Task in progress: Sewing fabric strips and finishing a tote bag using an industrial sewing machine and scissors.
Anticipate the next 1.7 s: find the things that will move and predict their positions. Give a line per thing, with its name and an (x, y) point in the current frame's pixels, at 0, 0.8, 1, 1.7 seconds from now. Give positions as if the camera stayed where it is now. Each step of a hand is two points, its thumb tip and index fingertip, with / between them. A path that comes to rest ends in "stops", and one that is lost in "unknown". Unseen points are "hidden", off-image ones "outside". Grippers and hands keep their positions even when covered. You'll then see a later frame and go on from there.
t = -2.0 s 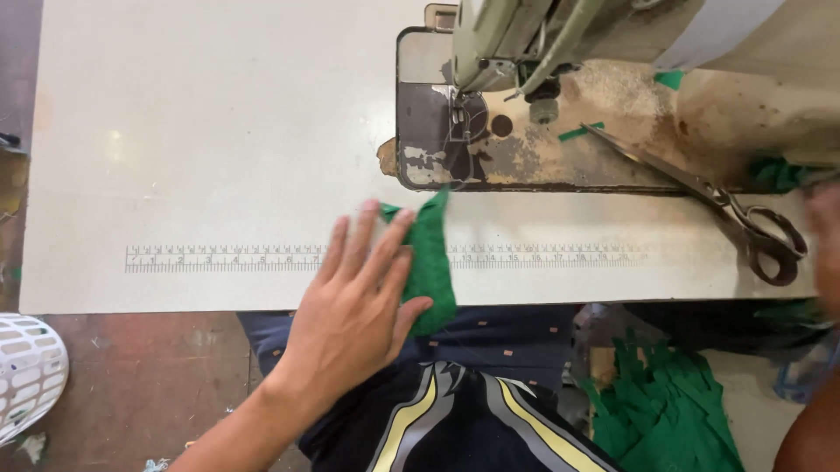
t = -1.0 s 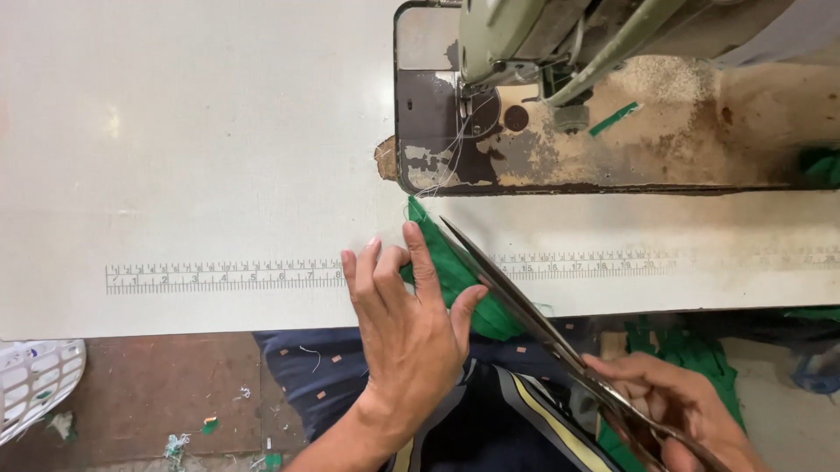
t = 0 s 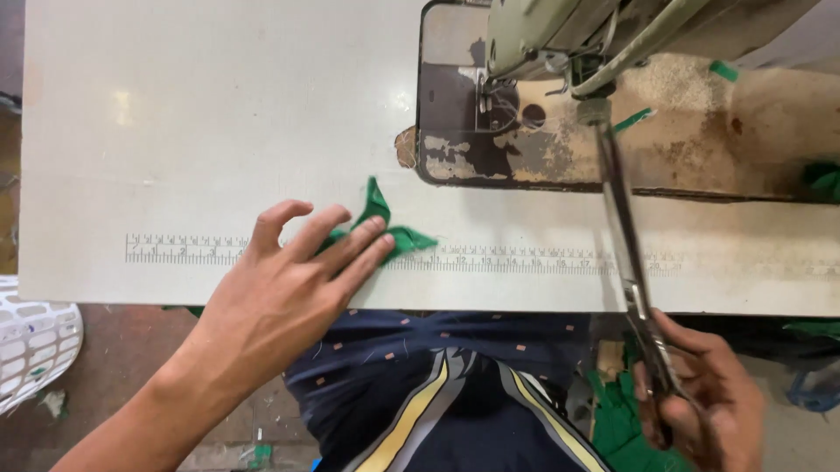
large metal scissors: (643, 321) (547, 346) (552, 348) (610, 149)
small green fabric piece: (378, 229) (354, 289) (352, 291) (498, 251)
left hand: (321, 288)/(387, 234) (336, 326)/(363, 301) (339, 322)/(360, 302) (487, 378)/(509, 264)
right hand: (667, 390)/(657, 316) (650, 395)/(559, 346) (648, 405)/(564, 346) (616, 215)/(622, 162)

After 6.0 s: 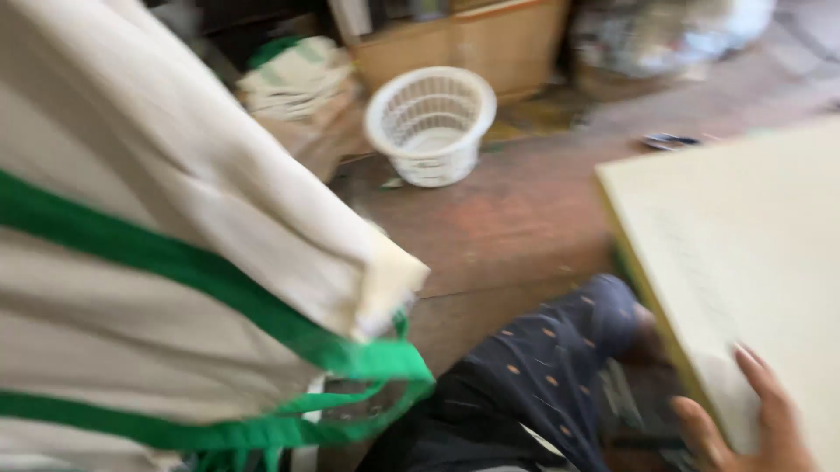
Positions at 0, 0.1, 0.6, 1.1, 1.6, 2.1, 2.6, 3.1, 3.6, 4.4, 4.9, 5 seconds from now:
cream tote bag with green handles: hidden hidden (346, 226) (343, 188) (243, 279) (352, 188) (340, 149) (343, 150) (405, 241) (413, 244) (407, 251) (406, 252)
right hand: (677, 416)/(737, 353) (626, 421)/(671, 319) (536, 273)/(558, 233) (502, 310)/(561, 231) (410, 393)/(394, 351) (554, 286)/(592, 240) (445, 262)/(487, 201) (483, 320)/(495, 272) (614, 388)/(639, 355) (518, 311)/(524, 296) (515, 305)/(578, 250) (480, 302)/(541, 239)

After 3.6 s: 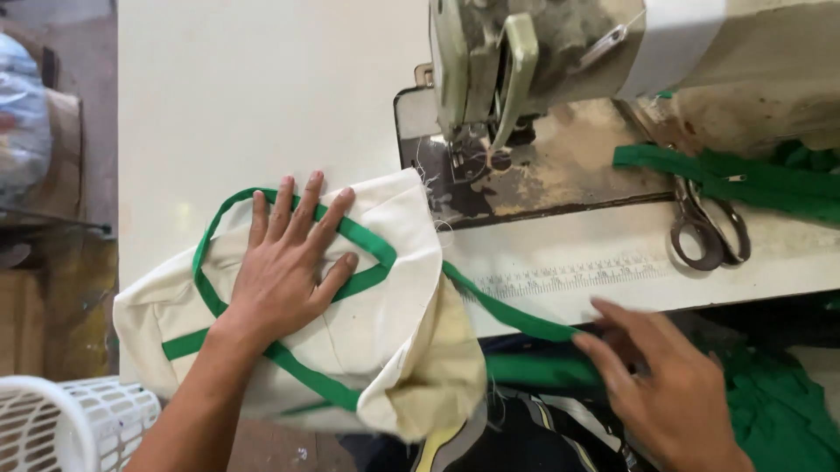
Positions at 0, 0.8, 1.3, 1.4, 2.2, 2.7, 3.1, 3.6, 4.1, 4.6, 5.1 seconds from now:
large metal scissors: (682, 184) (682, 184) (682, 184) (682, 184) (683, 190) (698, 297) (599, 378) (488, 346) (657, 290) (675, 202) (658, 294)
cream tote bag with green handles: (315, 308) (323, 312) (323, 316) (323, 315) (303, 332) (298, 351) (300, 348) (324, 350) (258, 291) (206, 261) (215, 263)
green zipper strip: (748, 181) (748, 181) (748, 181) (748, 181) (748, 181) (723, 192) (690, 207) (690, 207) (690, 207) (683, 152) (709, 226)
left hand: (353, 258)/(349, 191) (374, 224)/(372, 170) (370, 204)/(375, 186) (367, 199)/(373, 172) (403, 280)/(372, 201) (387, 286)/(344, 213) (373, 290)/(340, 221) (395, 303)/(348, 235) (337, 219)/(300, 158) (243, 96)/(238, 45) (379, 295)/(384, 298)
right hand: (583, 346)/(594, 303) (464, 322)/(464, 297) (459, 314)/(494, 236) (424, 330)/(452, 247) (682, 271)/(712, 222) (726, 370)/(743, 320) (700, 423)/(620, 381) (506, 434)/(500, 334) (638, 358)/(654, 266) (668, 243)/(669, 167) (707, 395)/(693, 288)

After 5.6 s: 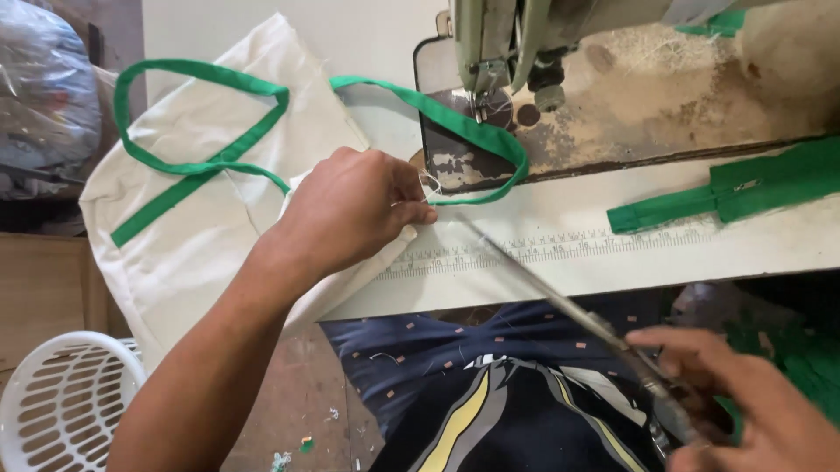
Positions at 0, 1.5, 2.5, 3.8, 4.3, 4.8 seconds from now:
large metal scissors: (617, 347) (518, 318) (712, 130) (683, 117) stops
cream tote bag with green handles: (243, 203) (242, 252) (265, 229) (254, 247) (291, 229) (314, 229)
left hand: (427, 215)/(414, 218) (348, 186)/(372, 199) (434, 222)/(429, 149) (225, 223)/(240, 227) (380, 190)/(362, 170) (385, 208)/(402, 212)
right hand: (646, 437)/(623, 333) (566, 410)/(536, 320) (718, 197)/(709, 154) (500, 130)/(502, 135) (460, 236)/(421, 206) (691, 183)/(714, 141)

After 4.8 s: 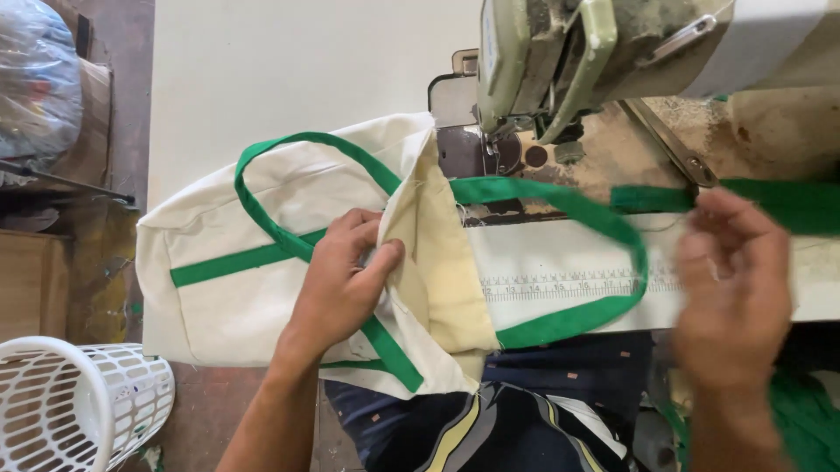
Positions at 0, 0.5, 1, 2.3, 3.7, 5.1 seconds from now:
large metal scissors: (696, 170) (696, 170) (696, 170) (698, 187) (502, 349) (596, 361)
cream tote bag with green handles: (322, 256) (300, 286) (295, 278) (294, 280) (306, 292) (308, 281)
left hand: (396, 240)/(409, 242) (172, 242)/(193, 254) (264, 195)/(269, 148) (360, 201)/(352, 175) (464, 213)/(459, 212) (404, 198)/(414, 149)
right hand: (692, 238)/(715, 201) (411, 312)/(411, 234) (428, 309)/(425, 239) (711, 269)/(738, 223) (490, 443)/(513, 347) (600, 440)/(609, 382)

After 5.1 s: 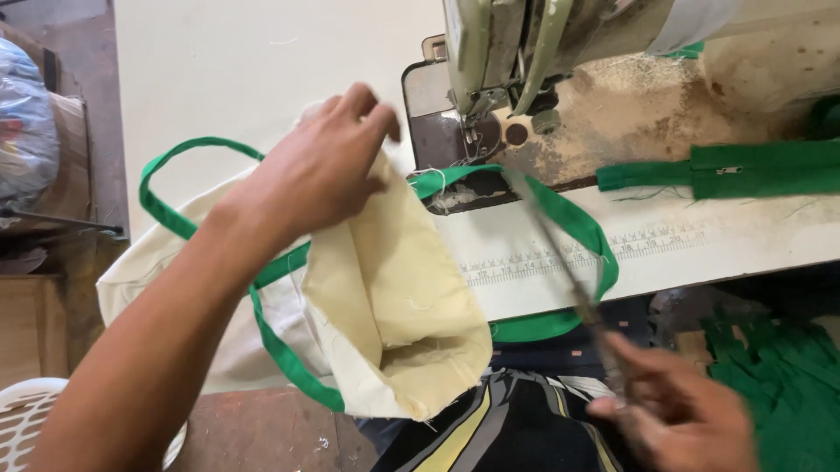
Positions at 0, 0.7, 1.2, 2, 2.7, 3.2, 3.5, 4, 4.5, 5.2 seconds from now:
large metal scissors: (597, 328) (663, 141) stops
cream tote bag with green handles: (302, 282) (283, 298) (292, 289) (319, 292) (410, 266) (377, 286) (369, 290) (376, 295) stops
left hand: (388, 188)/(392, 138) (319, 199)/(330, 190) (349, 190)/(354, 177) (354, 211)/(361, 206) (437, 134)/(445, 126) (372, 174)/(397, 179) (379, 173)/(396, 181) (411, 236)/(471, 189) (417, 239)/(436, 218) (401, 238)/(427, 220)
right hand: (610, 405)/(613, 347) (584, 202)/(572, 161) (485, 258)/(485, 177) (550, 380)/(597, 305) (549, 307)/(578, 284) (501, 343)/(487, 320) (493, 357)/(468, 335) (518, 326)/(515, 293) (500, 356)/(474, 321) (458, 289)/(444, 245)

